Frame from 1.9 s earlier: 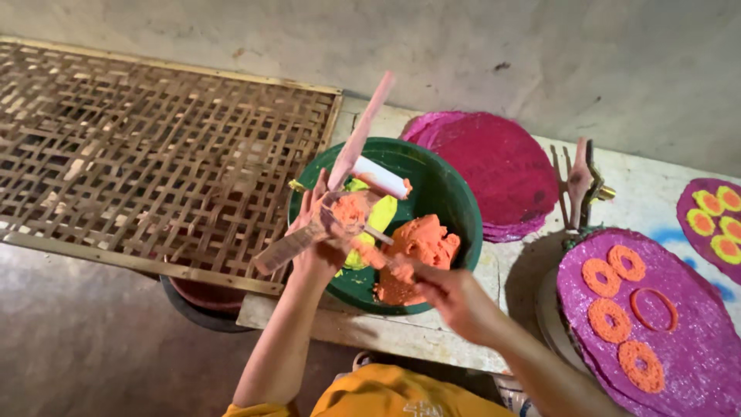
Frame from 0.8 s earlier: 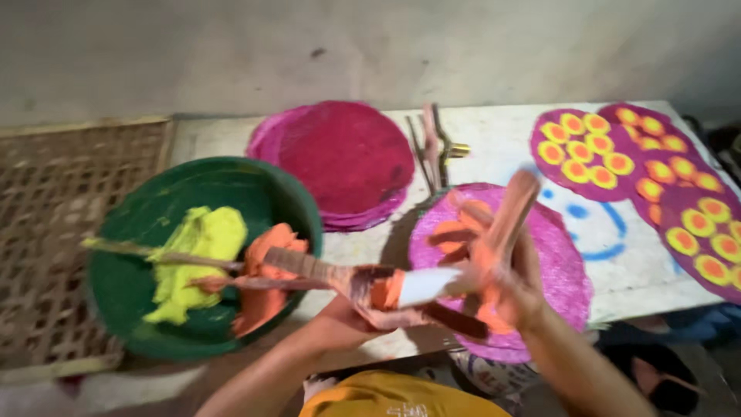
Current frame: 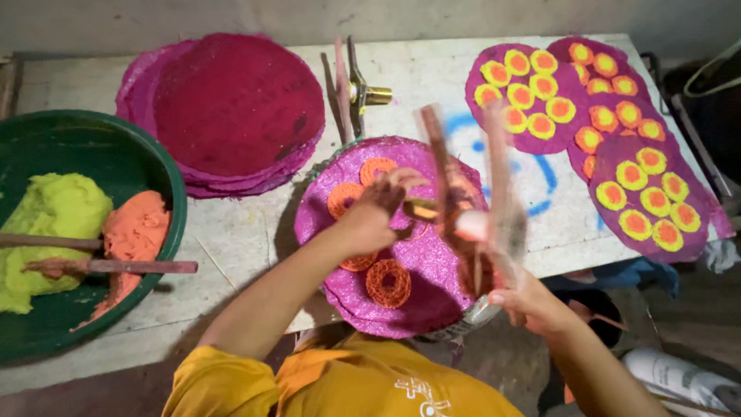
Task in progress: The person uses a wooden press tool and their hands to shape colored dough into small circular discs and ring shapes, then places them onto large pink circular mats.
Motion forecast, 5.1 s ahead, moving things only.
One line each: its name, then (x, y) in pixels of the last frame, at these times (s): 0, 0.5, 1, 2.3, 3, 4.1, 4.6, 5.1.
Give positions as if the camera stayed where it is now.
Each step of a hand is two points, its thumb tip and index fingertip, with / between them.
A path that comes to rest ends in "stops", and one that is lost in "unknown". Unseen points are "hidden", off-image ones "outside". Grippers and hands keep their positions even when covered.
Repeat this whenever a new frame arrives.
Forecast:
wooden dough press with orange-stained handles: (472, 226) (518, 208) (444, 217) (400, 169) (525, 201) (476, 226) (459, 217) (447, 207)
thin red plastic ring mold: (401, 220) (405, 211) (393, 205) (393, 205) (401, 206) hidden (435, 234) (435, 234)
left hand: (409, 231)/(424, 190) (375, 228)/(383, 213) (365, 141)/(391, 129) (331, 108)/(341, 111) (402, 235)/(403, 172) (405, 132)/(429, 149) (395, 148)/(407, 166) (389, 131)/(398, 152)
right hand: (495, 291)/(481, 237) (519, 275)/(504, 224) (495, 248)/(472, 265) (431, 185)/(434, 218) (572, 233)/(509, 241) (513, 245)/(497, 284) (493, 233)/(498, 280) (474, 225)/(474, 254)

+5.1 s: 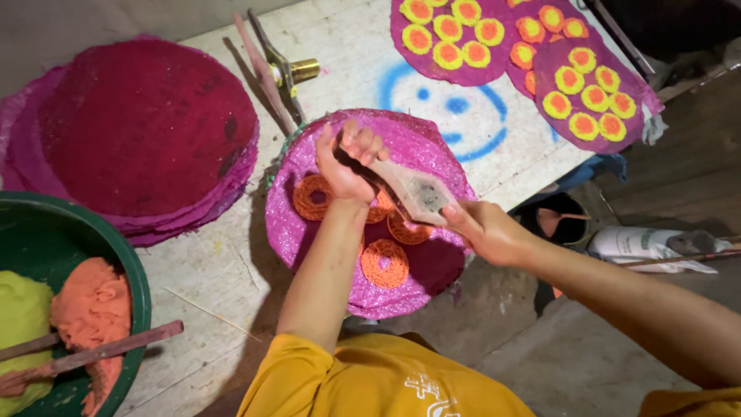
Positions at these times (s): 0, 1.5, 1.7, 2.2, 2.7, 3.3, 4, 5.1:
wooden dough press with orange-stained handles: (415, 193) (541, 185) (453, 277) outside outside outside outside outside
flat reddish wooden spatula: (95, 353) (95, 353) (95, 353) (95, 353) (95, 353) (26, 354) (112, 356) (25, 338)
thin red plastic ring mold: (409, 225) (429, 180) (432, 189) stops
left hand: (328, 126)/(345, 147) (447, 209)/(456, 142) (464, 280)/(472, 242) (265, 403)/(275, 364) outside outside outside outside
right hand: (448, 207)/(454, 231) (569, 240)/(523, 230) (501, 311)/(506, 240) outside/(413, 408) (32, 396)/(15, 378) (37, 359)/(38, 351) (94, 379)/(76, 385) outside

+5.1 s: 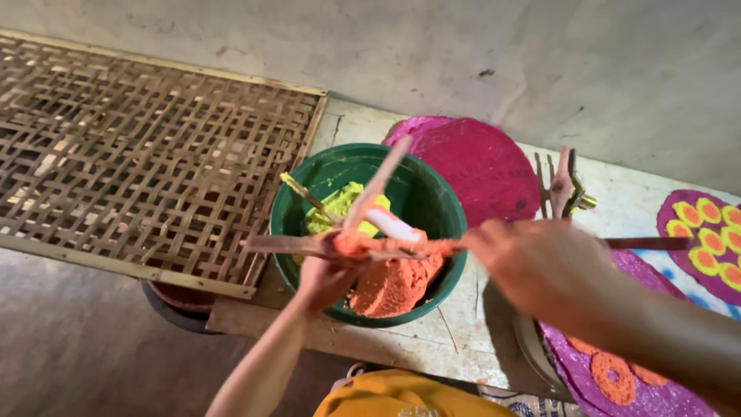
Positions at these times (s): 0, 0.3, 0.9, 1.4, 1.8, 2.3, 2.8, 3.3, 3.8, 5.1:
wooden dough press with orange-stained handles: (345, 240) (358, 248) (353, 238) (348, 235) (326, 218) (334, 209) (312, 206) (517, 328) (711, 410) outside
flat reddish wooden spatula: (509, 244) (482, 228) (469, 257) (476, 249) (405, 229) (397, 227) (386, 292) (379, 291) stops
round stand topped with pink mats and orange dough rings: (625, 342) (625, 342) (625, 342) (625, 342) (625, 342) (625, 342) (625, 342) (625, 342) (625, 342) (567, 306)
left hand: (375, 261)/(368, 240) (394, 269)/(382, 228) (376, 253)/(374, 218) (367, 247)/(361, 212) (357, 229)/(341, 201) (362, 223)/(344, 192) (328, 217)/(330, 203) (514, 359)/(502, 337) (674, 411)/(669, 397) (544, 225)/(560, 218)
right hand: (500, 263)/(476, 242) (442, 255)/(431, 250) (400, 267)/(400, 257) (401, 256)/(397, 240) (420, 248)/(404, 218) (417, 255)/(407, 231) (413, 295)/(404, 253) (665, 364)/(682, 302) outside outside

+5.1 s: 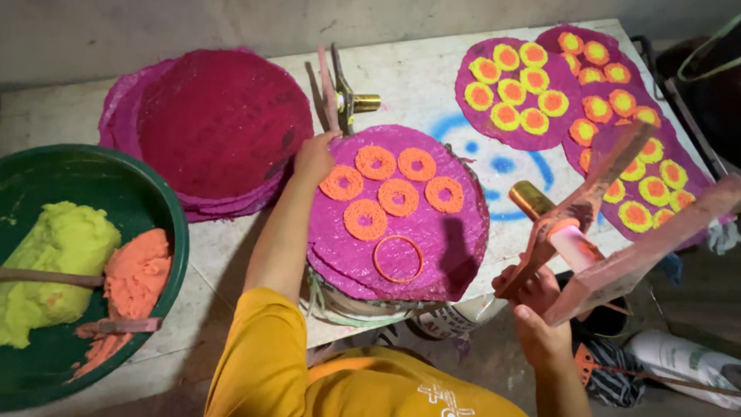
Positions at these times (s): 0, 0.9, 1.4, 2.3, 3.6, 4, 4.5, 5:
wooden dough press with orange-stained handles: (579, 241) (499, 222) (476, 234) (475, 217) (326, 221) (333, 212) (333, 227) (455, 195)
thin red plastic ring mold: (397, 258) (397, 258) (397, 258) (333, 259) (323, 256) (323, 256) (323, 256) (327, 251)
round stand topped with pink mats and orange dough rings: (396, 215) (368, 236) (360, 209) stops
left hand: (326, 150)/(340, 136) (255, 239)/(221, 231) (306, 258)/(296, 244) (332, 266)/(332, 249) (214, 203)/(225, 193) (237, 186)/(254, 177) (227, 196)/(245, 187) (355, 276)/(304, 225)
right hand: (520, 309)/(525, 260) (464, 271)/(470, 249) (439, 281)/(446, 246) (463, 295)/(455, 260) (380, 222)/(393, 249) (384, 216)/(397, 241) (385, 226)/(407, 269) (514, 221)/(458, 240)

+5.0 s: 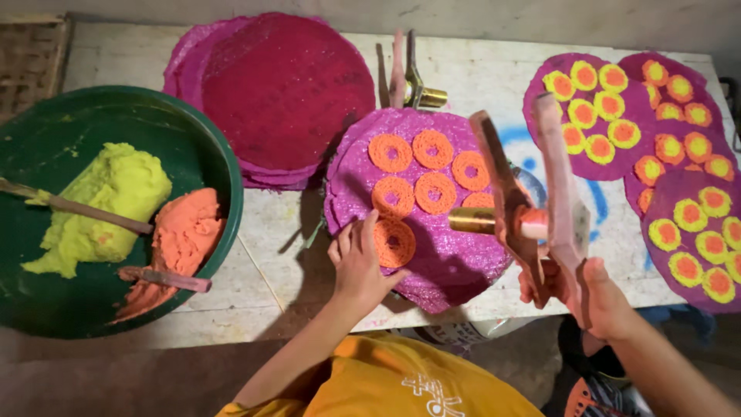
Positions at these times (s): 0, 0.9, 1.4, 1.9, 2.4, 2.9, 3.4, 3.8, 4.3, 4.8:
wooden dough press with orange-stained handles: (542, 220) (548, 264) (509, 225) (504, 215) (520, 230) (636, 263) (588, 268) (588, 256) stops
wooden dough press with dark lower handle: (405, 79) (405, 79) (405, 79) (405, 79) (405, 79) (405, 79) (405, 79) (405, 79) (439, 42) (455, 35)
thin red plastic ring mold: (391, 243) (461, 246) (461, 246) (461, 246) (461, 246) (457, 245) (331, 237) (292, 272) (300, 267) hidden
left hand: (407, 273)/(371, 212) (433, 169)/(483, 159) (376, 148)/(399, 162) (395, 140)/(409, 156) (420, 162)/(443, 165) (461, 267)/(443, 208) (345, 254)/(294, 218) (316, 281)/(270, 253) (304, 269)/(288, 254) (357, 161)/(330, 109)
right hand: (603, 263)/(525, 265) (560, 287)/(518, 309) (520, 236)/(524, 280) (516, 232)/(511, 250) (547, 246)/(544, 271) (612, 298)/(587, 307) (563, 290)/(592, 299) (456, 121)/(476, 97) (421, 55)/(448, 51) (456, 133)/(454, 128)

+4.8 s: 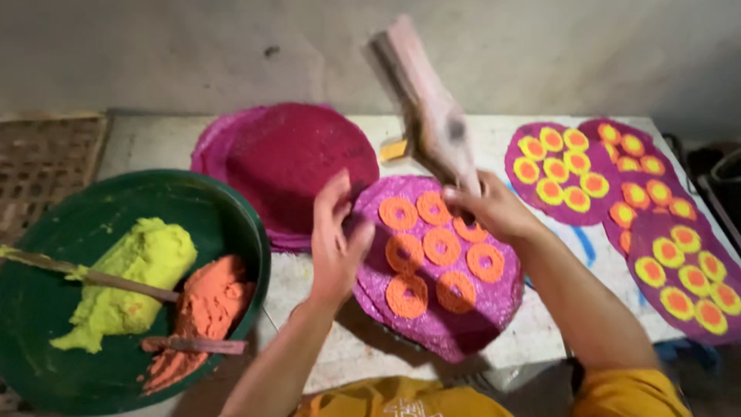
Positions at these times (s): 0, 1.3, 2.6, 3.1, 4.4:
wooden dough press with dark lower handle: (434, 122) (424, 243) (412, 184) (448, 171) (517, 180)
left hand: (369, 225)/(344, 185) (346, 180)/(364, 197) (343, 145)/(358, 160) (381, 129)/(394, 144) (429, 202)/(421, 177)
right hand: (445, 195)/(442, 190) (464, 257)/(464, 272) (439, 208)/(449, 212) (477, 195)/(479, 204) (516, 207)/(513, 219)

